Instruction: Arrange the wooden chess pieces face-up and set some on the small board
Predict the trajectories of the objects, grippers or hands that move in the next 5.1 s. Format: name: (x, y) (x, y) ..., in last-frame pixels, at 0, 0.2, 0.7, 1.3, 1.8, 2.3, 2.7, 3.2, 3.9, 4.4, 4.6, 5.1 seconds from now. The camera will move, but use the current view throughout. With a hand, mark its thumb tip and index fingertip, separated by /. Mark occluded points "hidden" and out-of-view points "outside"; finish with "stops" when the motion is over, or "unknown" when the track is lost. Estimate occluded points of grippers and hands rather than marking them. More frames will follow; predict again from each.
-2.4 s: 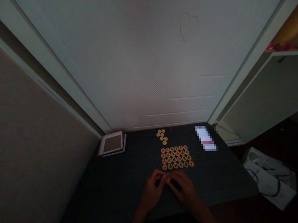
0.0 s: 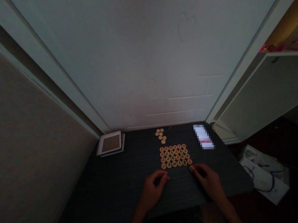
round wooden chess piece: (157, 134) (157, 134) (157, 134) (157, 134) (153, 137) (157, 150) (167, 177) (166, 175) (167, 175) (166, 174) (166, 176) (167, 178)
left hand: (167, 176)/(168, 175) (167, 176)/(168, 175) (168, 176)/(169, 177) (157, 143)/(160, 139) (154, 140)/(155, 137) (157, 153)/(158, 147) (168, 180)/(168, 174) (166, 181)/(167, 179) (166, 181)/(168, 173) (166, 181)/(168, 175) (166, 181)/(167, 172) (166, 181)/(168, 174)
right hand: (193, 169)/(192, 168) (192, 169)/(192, 168) (195, 168)/(193, 166) (198, 168)/(195, 166) (199, 168)/(196, 166) (185, 181)/(180, 177) (173, 181)/(168, 175) (170, 185)/(164, 178) (171, 183)/(166, 178) (171, 182)/(167, 175) stops

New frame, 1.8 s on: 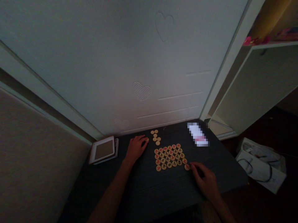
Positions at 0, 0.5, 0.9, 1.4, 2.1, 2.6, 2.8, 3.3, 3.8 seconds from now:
round wooden chess piece: (147, 139) (150, 152) (160, 180) (159, 178) (160, 178) (160, 177) (160, 179) (160, 181) (160, 178)
left hand: (148, 142)/(149, 140) (151, 155)/(151, 149) (162, 183)/(162, 176) (160, 184)/(161, 181) (160, 184)/(162, 176) (160, 184)/(162, 178) (160, 184)/(161, 175) (160, 184)/(162, 177) (160, 184)/(164, 180)
right hand: (193, 168)/(190, 165) (179, 182)/(175, 179) (167, 184)/(162, 178) (165, 188)/(158, 181) (165, 186)/(160, 181) (164, 184)/(161, 178) stops

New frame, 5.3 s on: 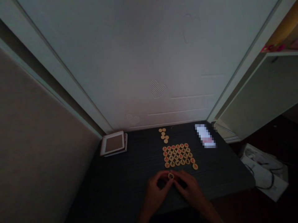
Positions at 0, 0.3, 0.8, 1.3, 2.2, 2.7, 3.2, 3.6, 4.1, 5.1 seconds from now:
round wooden chess piece: (171, 176) (171, 178) (171, 176) (172, 176) (184, 173) (191, 171) (190, 172) (190, 168) stops
left hand: (172, 180)/(172, 174) (172, 177)/(171, 179) (171, 179)/(172, 174) (173, 180)/(172, 175) (173, 181)/(173, 179) (173, 181)/(174, 180) (173, 180)/(174, 180) (173, 181)/(175, 181) (173, 181)/(175, 181) (166, 155)/(169, 154)
right hand: (175, 182)/(170, 173) (173, 185)/(169, 176) (175, 182)/(171, 172) (175, 180)/(170, 173) (185, 175)/(182, 172) (191, 174)/(189, 171) (195, 185)/(190, 175) (194, 181)/(191, 171) stops

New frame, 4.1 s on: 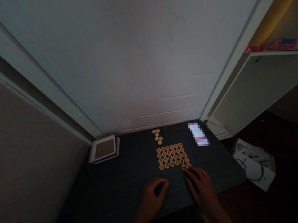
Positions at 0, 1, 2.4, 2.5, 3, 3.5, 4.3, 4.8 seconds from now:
round wooden chess piece: (154, 131) (154, 131) (163, 176) (164, 180) (166, 181) stops
left hand: (168, 184)/(169, 184) (159, 158)/(163, 156) (165, 181)/(166, 174) (167, 183)/(167, 176) (166, 185)/(166, 176) (167, 185)/(168, 178) stops
right hand: (189, 181)/(185, 171) (190, 181)/(186, 172) (173, 186)/(166, 180) (172, 188)/(164, 182) (171, 187)/(165, 182) (170, 186)/(166, 183) (170, 184)/(167, 180) (169, 185)/(166, 179)

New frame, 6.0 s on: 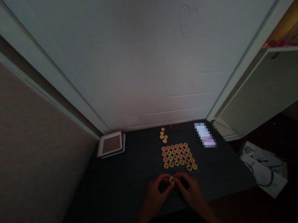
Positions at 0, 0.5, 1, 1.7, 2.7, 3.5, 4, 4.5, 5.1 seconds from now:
round wooden chess piece: (172, 180) (172, 181) (172, 181) (172, 180) (173, 181) (173, 180) (171, 179) (172, 180) (183, 171)
left hand: (173, 185)/(173, 179) (172, 184)/(173, 179) (171, 181)/(172, 180) (172, 184)/(173, 178) (173, 186)/(174, 179) (172, 184)/(174, 179) (172, 180)/(173, 180) stops
right hand: (174, 181)/(172, 179) (175, 181)/(172, 181) (172, 186)/(169, 181) (174, 183)/(172, 178) (173, 181)/(173, 182) (174, 181)/(173, 180) (174, 182)/(171, 181) (173, 184)/(171, 178) (186, 179)/(182, 173)

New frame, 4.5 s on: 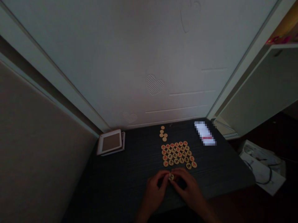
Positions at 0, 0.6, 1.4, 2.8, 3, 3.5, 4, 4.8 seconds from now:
round wooden chess piece: (171, 177) (182, 169) (183, 167) stops
round wooden chess piece: (161, 135) hidden hidden (161, 135) (163, 145) (170, 175) (171, 178) (171, 177)
left hand: (168, 176)/(171, 174) (170, 177)/(172, 178) (170, 178)/(172, 179) (164, 139)/(163, 134) unknown
right hand: (173, 182)/(170, 175) (185, 176)/(181, 170) (187, 173)/(184, 171) (185, 180)/(181, 178) (184, 180)/(181, 178) (178, 181)/(173, 175) (175, 184)/(170, 177) (174, 184)/(170, 178)

